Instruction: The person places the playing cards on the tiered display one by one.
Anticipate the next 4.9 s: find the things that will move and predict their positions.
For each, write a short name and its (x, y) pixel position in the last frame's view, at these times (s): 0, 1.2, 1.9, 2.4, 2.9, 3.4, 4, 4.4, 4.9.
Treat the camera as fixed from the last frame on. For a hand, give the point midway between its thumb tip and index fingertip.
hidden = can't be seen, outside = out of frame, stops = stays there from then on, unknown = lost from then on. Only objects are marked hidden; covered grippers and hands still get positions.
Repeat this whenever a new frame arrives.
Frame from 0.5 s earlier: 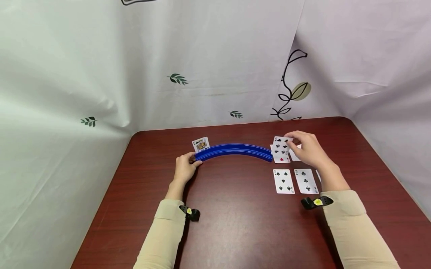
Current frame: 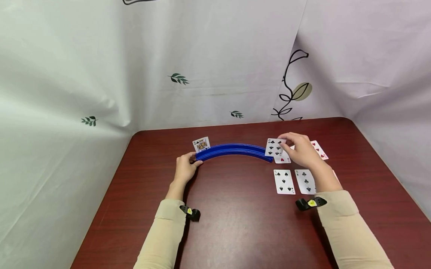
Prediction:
black nine of spades playing card: (275, 147) (263, 151) (256, 151) (251, 151) (244, 150) (237, 150) (230, 152) (226, 151) (224, 152)
right hand: (279, 142) (265, 145) (258, 146) (252, 146) (246, 145) (238, 145) (231, 145) (228, 145) (224, 146)

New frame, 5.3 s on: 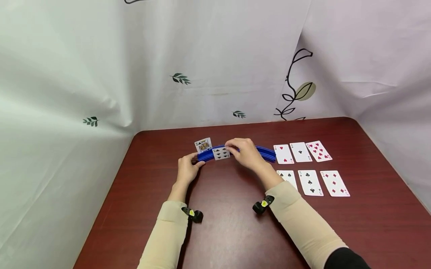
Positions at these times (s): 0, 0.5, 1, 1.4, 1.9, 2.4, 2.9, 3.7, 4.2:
black nine of spades playing card: (221, 153) (218, 153) (214, 153) (210, 153) (207, 153) stops
right hand: (222, 148) (219, 148) (216, 148) (212, 148) (208, 149) (206, 149) (207, 150) (223, 151) (232, 148)

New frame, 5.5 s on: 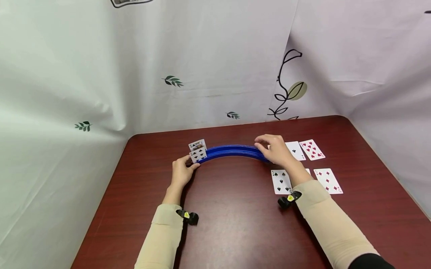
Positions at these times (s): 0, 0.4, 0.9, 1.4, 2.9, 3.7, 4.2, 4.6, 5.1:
right hand: (253, 143) (261, 142) (270, 141) (279, 141) (305, 145) (307, 146) (310, 145) (314, 145) (321, 139)

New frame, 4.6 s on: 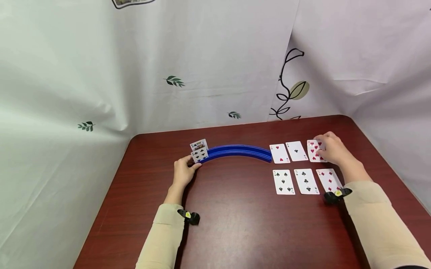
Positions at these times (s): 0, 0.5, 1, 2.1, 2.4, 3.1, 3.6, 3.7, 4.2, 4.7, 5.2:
red nine of hearts playing card: (317, 150) (318, 148) (318, 143) (305, 139) (300, 139) (292, 138) (285, 136) (283, 136) (275, 135) (267, 135) (259, 136)
right hand: (317, 145) (324, 139) (326, 136) (313, 132) (307, 131) (297, 130) (291, 129) (289, 129) (280, 128) (271, 128) (263, 129)

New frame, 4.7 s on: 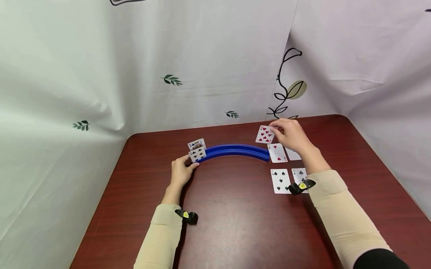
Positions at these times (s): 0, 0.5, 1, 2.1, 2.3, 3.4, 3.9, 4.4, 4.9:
red nine of hearts playing card: (265, 134) (258, 135) (252, 135) (241, 136) (240, 137) (230, 138) (226, 139) (222, 140) (219, 140)
right hand: (269, 128) (261, 129) (255, 129) (244, 130) (242, 131) (230, 132) (226, 133) (222, 134) (219, 135)

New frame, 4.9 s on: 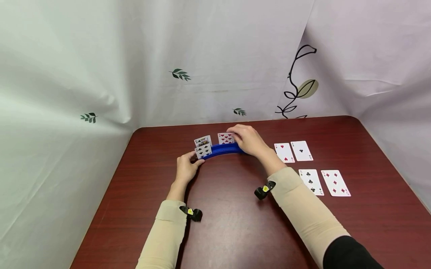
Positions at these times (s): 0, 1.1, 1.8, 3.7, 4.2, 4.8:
right hand: (227, 133) (242, 138) (253, 139) (280, 146) (286, 148) (294, 149)

